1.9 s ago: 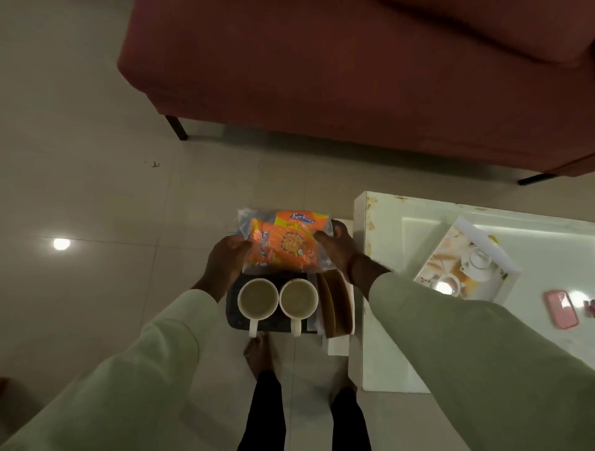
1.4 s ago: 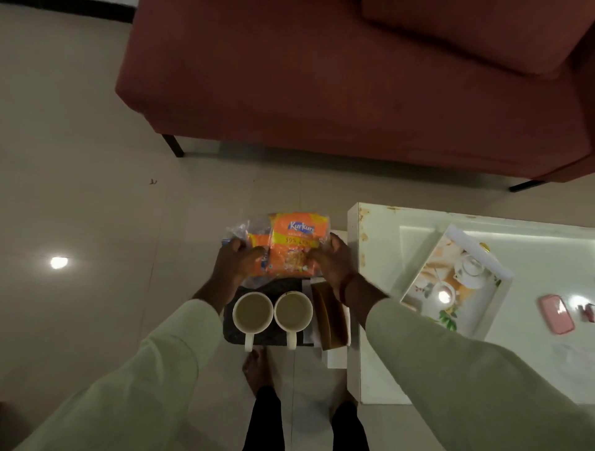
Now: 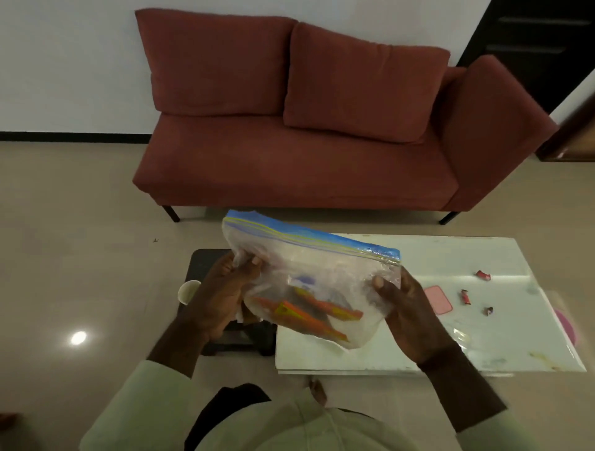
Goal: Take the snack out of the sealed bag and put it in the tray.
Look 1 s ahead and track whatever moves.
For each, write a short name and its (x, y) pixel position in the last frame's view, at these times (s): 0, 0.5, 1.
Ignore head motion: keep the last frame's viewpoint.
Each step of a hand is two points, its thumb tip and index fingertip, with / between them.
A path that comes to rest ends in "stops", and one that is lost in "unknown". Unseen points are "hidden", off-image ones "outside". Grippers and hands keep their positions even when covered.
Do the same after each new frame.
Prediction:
clear zip bag with blue seal: (311, 279) (311, 331) (359, 382)
left hand: (265, 257)/(272, 249) (265, 303)/(264, 308) (345, 343)/(346, 342)
right hand: (373, 275)/(363, 253) (338, 329)/(333, 316) (380, 406)/(373, 385)

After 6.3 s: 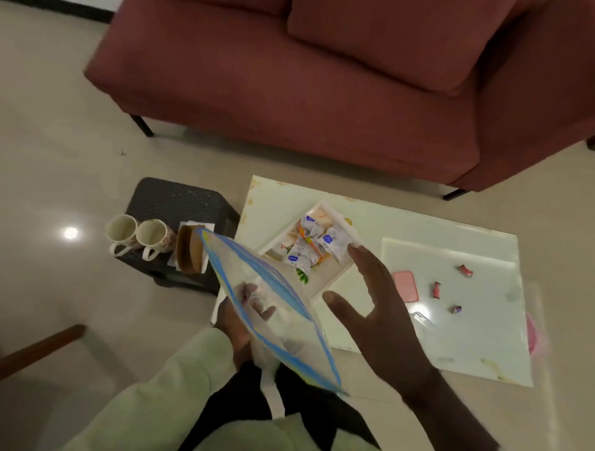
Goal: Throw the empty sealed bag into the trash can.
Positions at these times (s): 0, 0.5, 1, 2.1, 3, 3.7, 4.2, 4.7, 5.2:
clear zip bag with blue seal: hidden (295, 324) (346, 337) outside outside outside (519, 333) stops
right hand: (328, 299)/(351, 243) (267, 418)/(292, 310) (346, 394)/(349, 348) outside outside outside (554, 351)/(550, 354) outside outside

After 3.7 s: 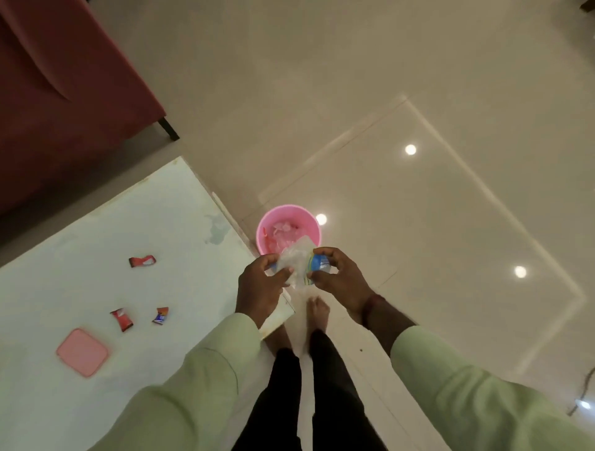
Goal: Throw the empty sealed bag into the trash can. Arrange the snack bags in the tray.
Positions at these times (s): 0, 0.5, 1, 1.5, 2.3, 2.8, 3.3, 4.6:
clear zip bag with blue seal: (300, 261) (286, 241) (286, 241) (286, 241) (286, 241) (286, 241) hidden hidden
left hand: (292, 268)/(282, 260) (289, 245)/(276, 244) (292, 258)/(277, 248) (271, 314)/(248, 291) outside outside outside outside
right hand: (312, 277)/(313, 256) (307, 241)/(318, 238) (325, 251)/(336, 243) (310, 293)/(327, 268) (141, 446)/(114, 374) outside outside outside

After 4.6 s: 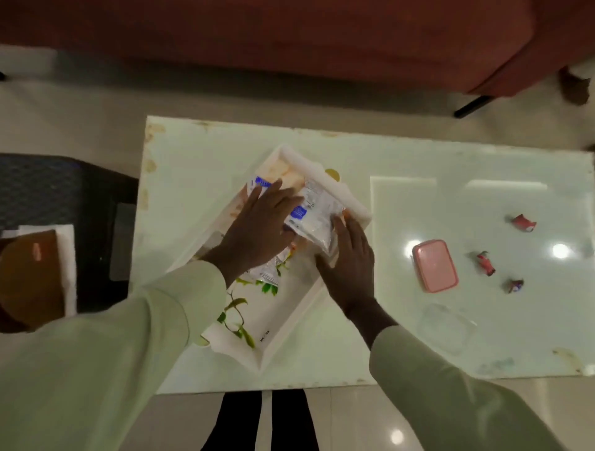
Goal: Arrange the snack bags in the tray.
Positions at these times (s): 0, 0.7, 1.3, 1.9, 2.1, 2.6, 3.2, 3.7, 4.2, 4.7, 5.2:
orange Kurkure snack packet: (314, 214) (351, 213) stops
orange Kurkure snack packet: (260, 191) (260, 191) (260, 191) (279, 203) (277, 200) (294, 186) (308, 179) (304, 175) stops
orange Kurkure snack packet: (268, 265) (268, 265) (268, 265) (268, 265) (268, 265) (268, 265) (268, 265) (252, 254) (282, 246) (309, 215) (307, 221)
left hand: (292, 232)/(298, 198) (336, 194)/(332, 180) (296, 168)/(306, 155) (248, 198)/(250, 200) (255, 167)/(259, 163) (282, 195)/(281, 182) (300, 178)/(291, 164) (218, 266)/(241, 234) (275, 238)/(271, 226) (297, 228)/(288, 217) (261, 244)/(253, 232)
right hand: (316, 257)/(337, 219) (358, 219)/(369, 215) (344, 219)/(353, 205) (287, 231)/(283, 207) (302, 219)/(299, 195) (300, 216)/(302, 205) (315, 219)/(311, 219) (274, 275)/(262, 245) (309, 248)/(301, 241) (338, 216)/(338, 229) (336, 260)/(347, 251)

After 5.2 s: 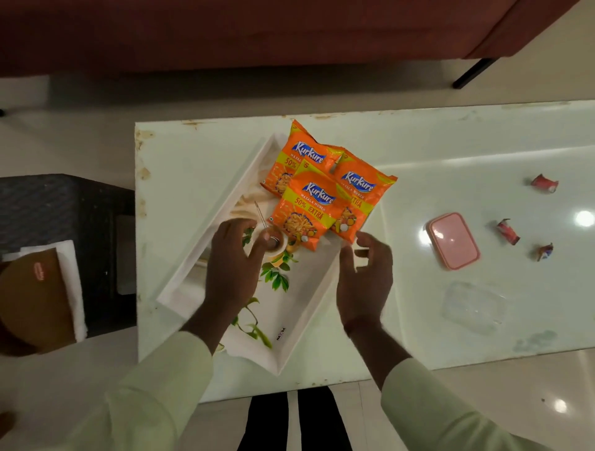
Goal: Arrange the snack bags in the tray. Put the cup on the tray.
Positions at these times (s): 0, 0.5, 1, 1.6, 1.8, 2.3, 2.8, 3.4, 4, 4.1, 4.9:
white mug with floral pattern: hidden hidden outside outside outside outside outside outside outside (104, 244) (242, 234)
white mug with floral pattern: hidden outside outside outside outside outside outside outside (139, 289) (209, 290) (298, 267)
left hand: (264, 237)/(255, 226) (256, 357)/(240, 306) outside/(175, 432) outside outside outside outside outside outside (68, 295)/(75, 325) (219, 264)/(225, 278)
right hand: (345, 244)/(356, 233) (324, 345)/(351, 298) outside/(376, 406) outside outside outside outside outside (111, 349)/(94, 389) (197, 337)/(160, 375) (286, 297)/(271, 296)

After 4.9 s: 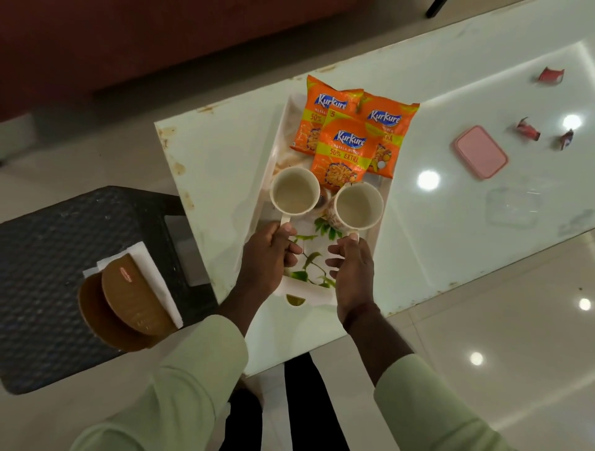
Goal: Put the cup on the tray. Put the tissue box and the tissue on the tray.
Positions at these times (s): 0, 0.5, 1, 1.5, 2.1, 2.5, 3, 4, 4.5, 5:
brown wooden tissue holder: (125, 305) (125, 305) (125, 305) (126, 312) (251, 283) (307, 273) (296, 267) stops
white paper tissues: (153, 281) (153, 281) (153, 281) (153, 281) (153, 281) (153, 281) (153, 281) (137, 294) (135, 325) (251, 323)
left hand: (285, 224)/(293, 235) (242, 241)/(223, 212) (99, 321)/(103, 252) (89, 308)/(112, 274) (212, 288)/(224, 248) (278, 278)/(284, 247) (243, 277)/(237, 243) (133, 299)/(125, 296) (79, 322)/(165, 289) (249, 304)/(254, 293)
right hand: (354, 236)/(338, 240) (314, 267)/(351, 262) (111, 339)/(174, 287) (107, 348)/(139, 313) (250, 314)/(275, 276) (314, 296)/(330, 268) (292, 303)/(317, 267) (162, 318)/(163, 302) (175, 354)/(175, 329) (278, 338)/(293, 313)

